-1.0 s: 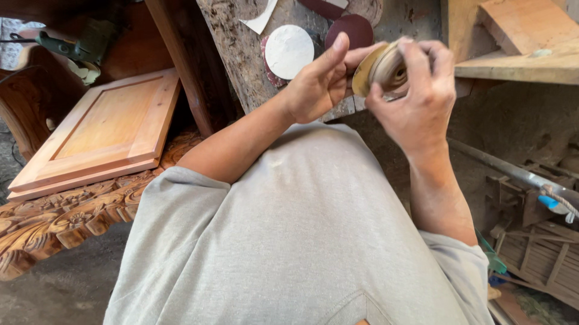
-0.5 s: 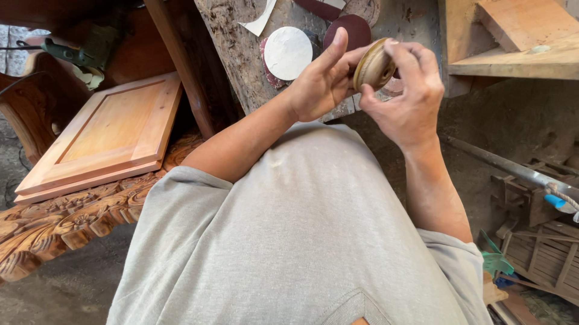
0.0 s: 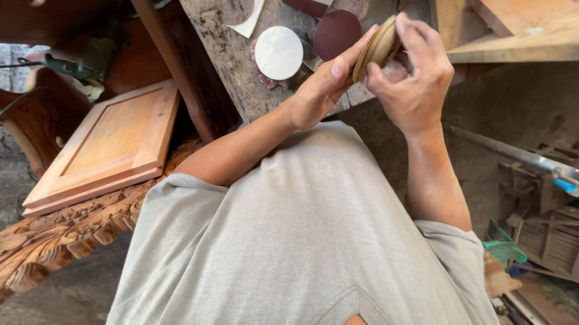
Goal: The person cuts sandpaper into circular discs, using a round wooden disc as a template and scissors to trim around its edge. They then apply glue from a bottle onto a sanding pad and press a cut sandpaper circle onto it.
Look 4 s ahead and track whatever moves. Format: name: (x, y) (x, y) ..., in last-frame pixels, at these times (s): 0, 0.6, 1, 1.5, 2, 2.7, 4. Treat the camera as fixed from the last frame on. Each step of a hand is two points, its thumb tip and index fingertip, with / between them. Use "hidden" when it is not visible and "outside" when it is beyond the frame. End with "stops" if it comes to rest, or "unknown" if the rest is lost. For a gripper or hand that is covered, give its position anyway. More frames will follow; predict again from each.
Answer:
round wooden sanding pad with pale yellow face: (382, 48) (414, 57) (440, 66) (436, 27) (426, 28) (396, 54) (374, 54)
maroon sandpaper disc with yellow back: (364, 56) (388, 43) (402, 41) (401, 64) (364, 50) (345, 49) (348, 59)
left hand: (341, 65)/(372, 31) (384, 143)/(404, 48) (397, 148)/(420, 48) (387, 137)/(398, 54) (320, 30)/(371, 26) (305, 28)/(359, 36) (311, 37)/(365, 44)
right hand: (369, 68)/(396, 24) (436, 72)/(412, 26) (464, 83)/(442, 34) (449, 54)/outside (407, 58)/outside (393, 76)/(407, 33) (372, 72)/(394, 30)

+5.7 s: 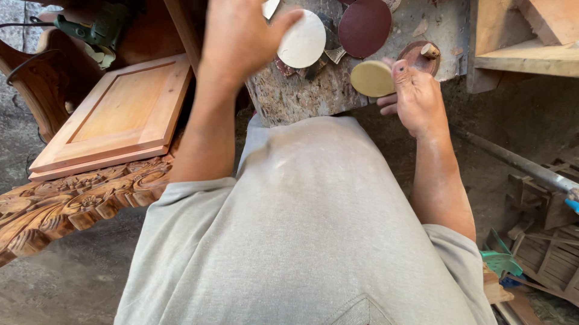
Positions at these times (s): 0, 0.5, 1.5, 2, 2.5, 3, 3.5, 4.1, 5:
white round pad: (301, 39) (304, 38) (382, 31) (270, 5) (252, 21) (308, 13) (341, 7) (348, 18) (342, 16)
glass glue bottle with red label: hidden hidden hidden outside outside (404, 23) (414, 24) (405, 39) (395, 54)
left hand: (296, 23)/outside (304, 66)/(324, 2) (381, 80)/outside (272, 4)/outside (218, 16)/outside (279, 17)/outside (320, 5)/outside (322, 2)/outside outside
right hand: (401, 61)/(382, 67) (399, 70)/(403, 74) (436, 16)/outside unknown

